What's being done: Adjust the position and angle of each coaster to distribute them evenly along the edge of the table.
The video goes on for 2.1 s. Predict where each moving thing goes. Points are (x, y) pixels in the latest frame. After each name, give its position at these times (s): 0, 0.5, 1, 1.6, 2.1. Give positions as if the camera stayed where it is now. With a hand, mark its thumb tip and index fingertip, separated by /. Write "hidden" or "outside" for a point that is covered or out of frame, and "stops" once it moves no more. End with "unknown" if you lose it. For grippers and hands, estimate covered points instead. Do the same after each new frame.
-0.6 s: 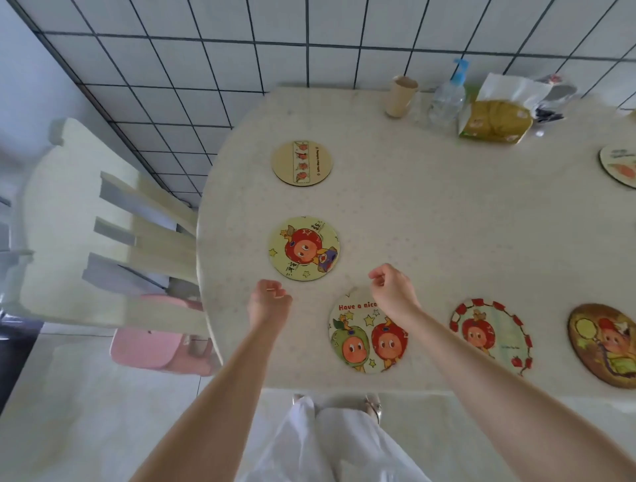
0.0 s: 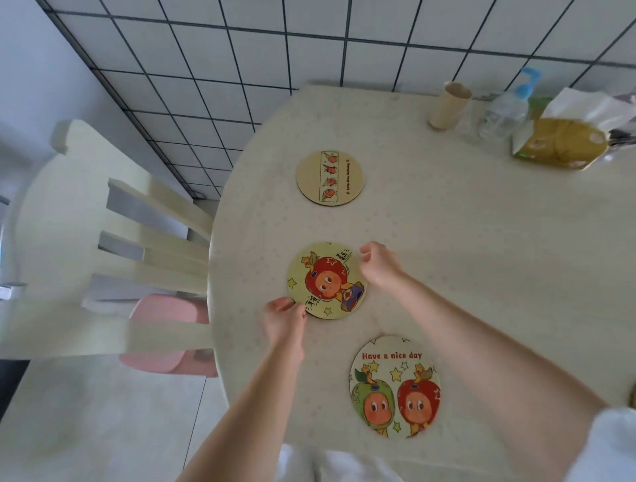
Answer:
green coaster with red apple character: (327, 280) (315, 274) (316, 280) stops
left hand: (300, 318)/(300, 311) (277, 272)/(279, 257) (277, 250)/(282, 241) (319, 208)/(304, 202) (314, 192)/(304, 179)
right hand: (367, 261)/(362, 249) (349, 278)/(352, 278) (371, 259)/(370, 265) (355, 153)/(353, 146) (347, 149)/(344, 152)

